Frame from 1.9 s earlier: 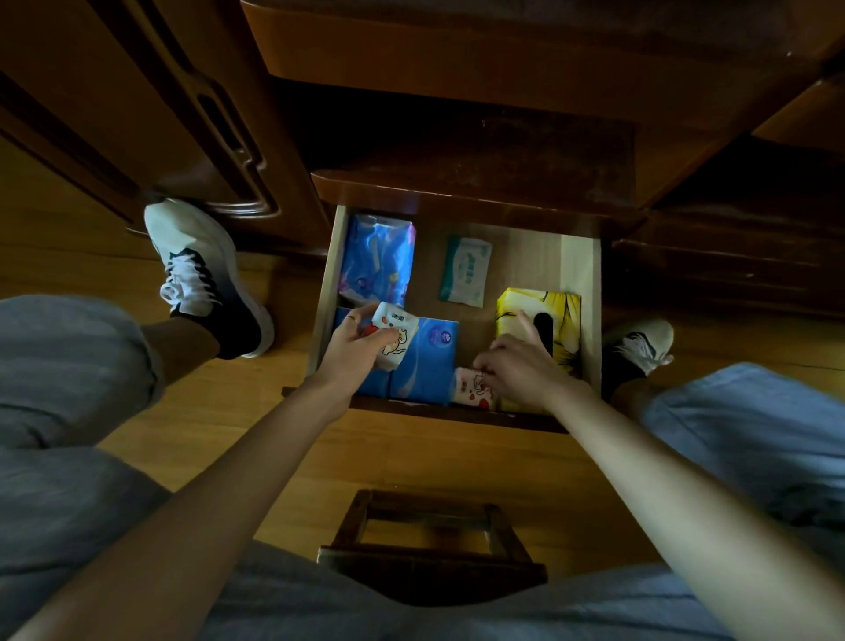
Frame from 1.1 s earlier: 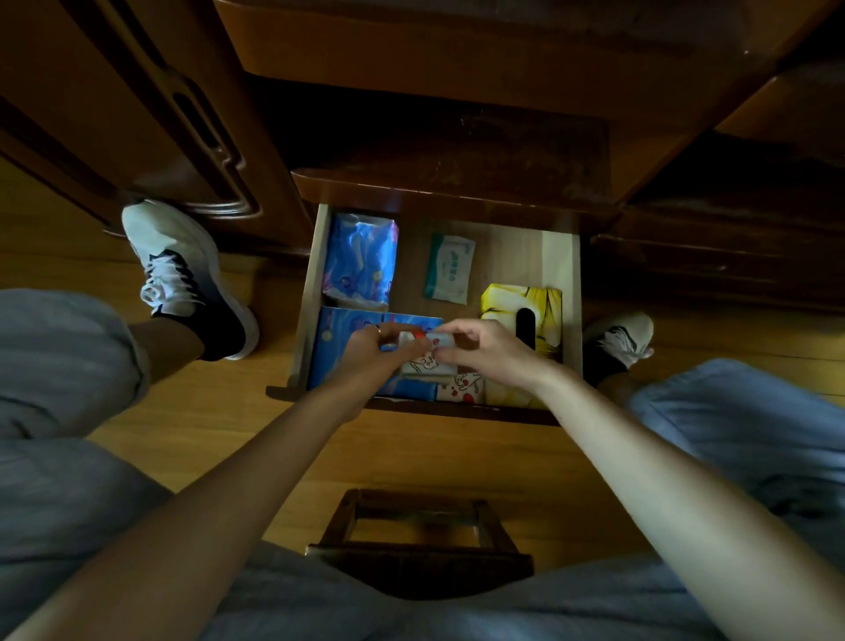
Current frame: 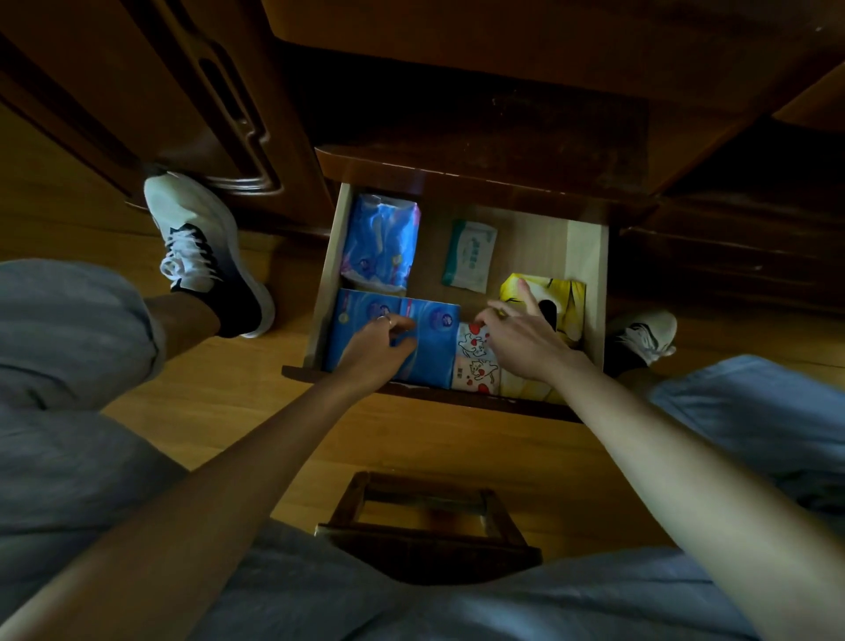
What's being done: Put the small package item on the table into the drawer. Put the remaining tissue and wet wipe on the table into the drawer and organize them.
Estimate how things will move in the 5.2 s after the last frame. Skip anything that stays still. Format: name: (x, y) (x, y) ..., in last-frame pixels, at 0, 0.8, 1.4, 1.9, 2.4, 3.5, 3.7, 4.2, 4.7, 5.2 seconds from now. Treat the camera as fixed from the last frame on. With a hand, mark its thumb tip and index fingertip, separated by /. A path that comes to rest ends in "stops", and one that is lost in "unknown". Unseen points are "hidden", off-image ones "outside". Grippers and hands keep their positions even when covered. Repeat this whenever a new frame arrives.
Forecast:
red-and-white cartoon pocket tissue pack: (475, 342) (474, 343) (494, 376) (494, 376) (494, 376) (494, 376) (494, 376) (494, 376) hidden hidden
small cream pocket tissue pack: hidden hidden outside outside outside outside outside (572, 265) (476, 339) (470, 335)
white-and-orange wet wipe pack: hidden hidden outside outside outside hidden hidden (438, 200) (421, 273) (413, 275)
left hand: (412, 337)/(412, 320) (406, 362)/(410, 343) (494, 181)/(519, 142) outside outside unknown
right hand: (494, 336)/(478, 317) (487, 338)/(486, 344) (670, 175)/(640, 146) unknown

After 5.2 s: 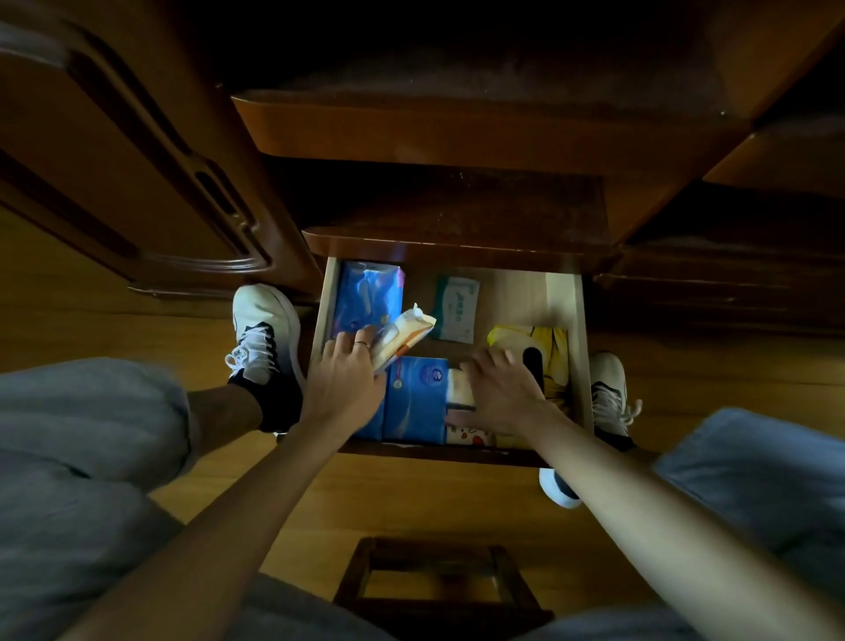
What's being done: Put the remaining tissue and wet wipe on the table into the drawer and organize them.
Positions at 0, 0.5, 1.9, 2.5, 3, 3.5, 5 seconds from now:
white-and-orange wet wipe pack: (399, 338) (399, 341) (429, 313) (423, 337) (430, 347) (452, 346) (452, 346)
small white-and-teal wipe pack: (457, 309) (457, 309) (460, 343) (442, 318) (437, 340) stops
left hand: (383, 372)/(372, 330) (390, 371)/(369, 325) (409, 333)/(419, 324) (365, 338)/(365, 323) (390, 361)/(383, 325) (443, 295)/(451, 268) outside
right hand: (444, 412)/(468, 368) (471, 398)/(463, 375) (458, 334)/(483, 311) (443, 306)/(431, 301) (443, 341)/(438, 323) (528, 279)/(502, 267) outside

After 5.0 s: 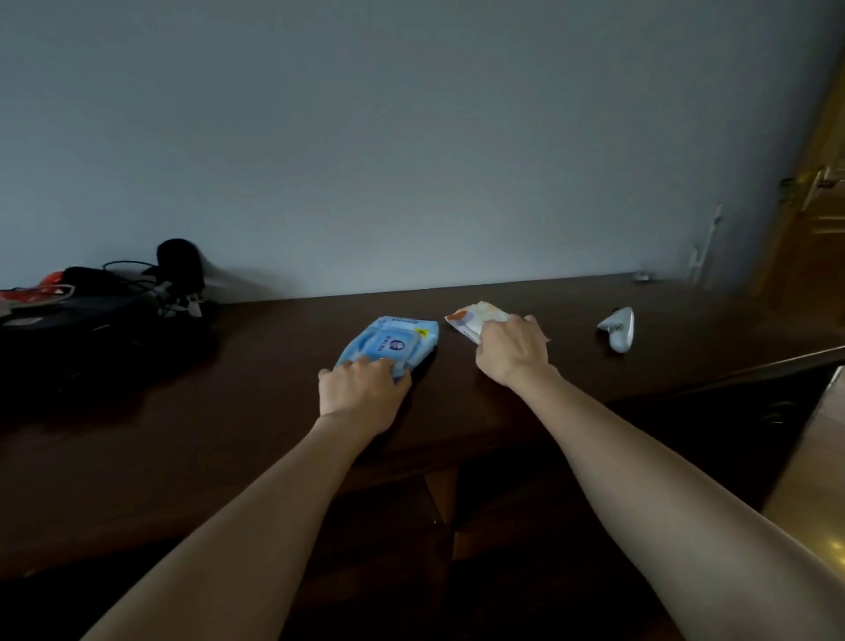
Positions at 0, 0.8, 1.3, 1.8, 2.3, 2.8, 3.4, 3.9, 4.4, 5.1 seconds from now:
white-and-orange wet wipe pack: (486, 324) outside outside outside outside outside outside outside outside outside
light blue wet wipe pack: (389, 348) outside outside outside outside outside outside outside outside outside
left hand: (407, 367)/(386, 374) outside outside outside outside outside outside outside outside outside
right hand: (484, 341)/(490, 340) outside outside outside outside outside outside outside outside outside

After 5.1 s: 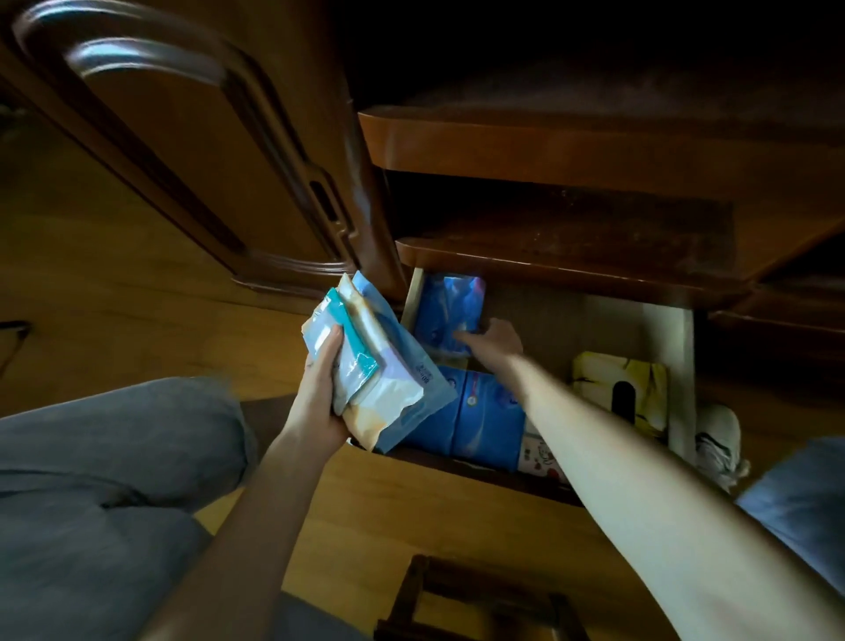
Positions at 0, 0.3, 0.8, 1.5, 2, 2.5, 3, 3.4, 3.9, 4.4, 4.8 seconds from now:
white-and-orange wet wipe pack: (372, 383) (388, 373) (408, 380) (461, 368) (536, 344) (505, 337) (500, 338) (466, 335) (472, 338) (488, 342) (485, 322)
white-and-orange wet wipe pack: (387, 357) (400, 348) (420, 348) (492, 348) (539, 333) (508, 332) hidden hidden hidden hidden hidden
light blue wet wipe pack: (403, 363) (419, 353) (437, 352) (487, 344) (549, 320) (521, 326) (513, 332) (484, 326) (499, 329) (504, 328) (522, 306)
small white-and-teal wipe pack: (339, 349) (353, 336) (367, 338) (461, 331) (524, 345) (499, 347) (499, 348) (474, 341) (469, 344) (467, 343) (448, 335)
shiny blue soft tissue pack: (449, 315) (544, 326) (492, 331) (584, 341) (694, 385) (654, 372) (655, 377) (657, 377) (656, 375) (657, 376) (628, 352)
pale yellow soft tissue pack: hidden (451, 322) (451, 322) (560, 365) (688, 411) (641, 381) (633, 383) (634, 392) (634, 397) (631, 398) (628, 403)
left hand: (345, 330)/(361, 333) (359, 320)/(372, 320) (377, 321)/(378, 320) (474, 323)/(456, 297) (528, 361)/(550, 296) (511, 359)/(528, 309) (537, 361)/(520, 311) (536, 369)/(535, 315) (517, 351)/(492, 311) (508, 346)/(480, 311) (634, 337)/(600, 359)
right hand: (451, 331)/(466, 333) (564, 321)/(568, 332) (505, 344)/(505, 351) (585, 342)/(580, 343) (700, 387)/(695, 391) (657, 371)/(656, 365) (658, 372)/(658, 369) (655, 375)/(651, 374) (653, 372)/(656, 375) (657, 370)/(669, 374) (632, 353)/(631, 343)

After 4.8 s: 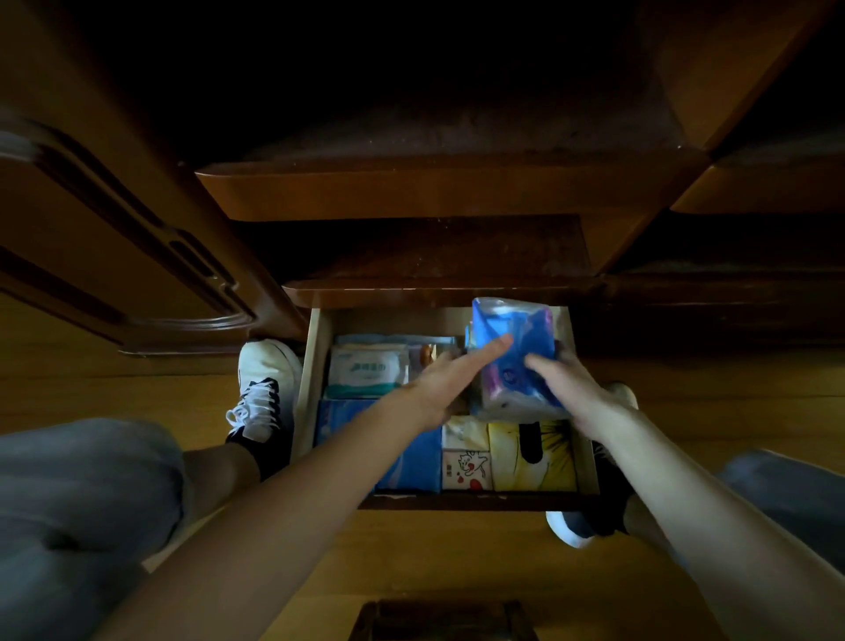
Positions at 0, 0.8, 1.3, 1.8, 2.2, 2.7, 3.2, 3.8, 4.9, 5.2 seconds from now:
shiny blue soft tissue pack: (514, 354) (441, 360) (504, 324) (511, 325) (513, 325) (504, 332) stops
pale yellow soft tissue pack: (508, 403) (403, 399) (408, 355) (411, 354) (457, 344) (470, 336) (462, 335) (459, 327) (516, 319) (511, 322)
left hand: (508, 342)/(493, 366) (397, 366)/(379, 371) (396, 346)/(380, 345) (396, 346)/(385, 343) (444, 340)/(432, 327) (446, 325)/(439, 320) (431, 330)/(412, 317) (410, 370)/(385, 340) (403, 370)/(388, 339) (401, 375)/(388, 344)
right hand: (517, 355)/(516, 346) (477, 360)/(488, 350) (518, 335)/(542, 316) (482, 342)/(501, 359) (496, 346)/(507, 358) (504, 342)/(512, 352) (505, 344)/(511, 354) (455, 357)/(444, 335) (504, 351)/(513, 333) (493, 366)/(493, 339)

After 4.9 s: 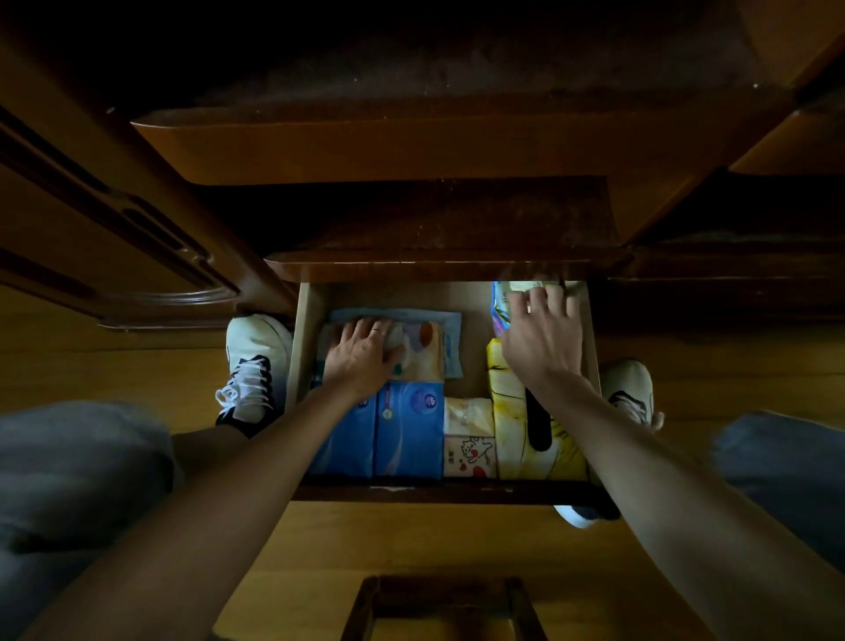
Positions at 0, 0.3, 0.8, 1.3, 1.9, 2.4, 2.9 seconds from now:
wooden drawer: (446, 389) (446, 389) (446, 389) (446, 358) (445, 338) (443, 318) (445, 284)
pale yellow soft tissue pack: (531, 297) (526, 303) (539, 342) (539, 342) hidden hidden hidden
left hand: (403, 349)/(387, 315) (401, 355)/(387, 319) (380, 546)/(384, 463) (366, 449)/(382, 421) (354, 394)/(333, 405) (346, 332)/(346, 333) (340, 281)/(343, 286)
right hand: (514, 331)/(524, 310) (503, 348)/(503, 318) (509, 521)/(522, 485) (530, 442)/(527, 421) (627, 391)/(608, 397) (572, 327)/(560, 335) (560, 275)/(556, 285)

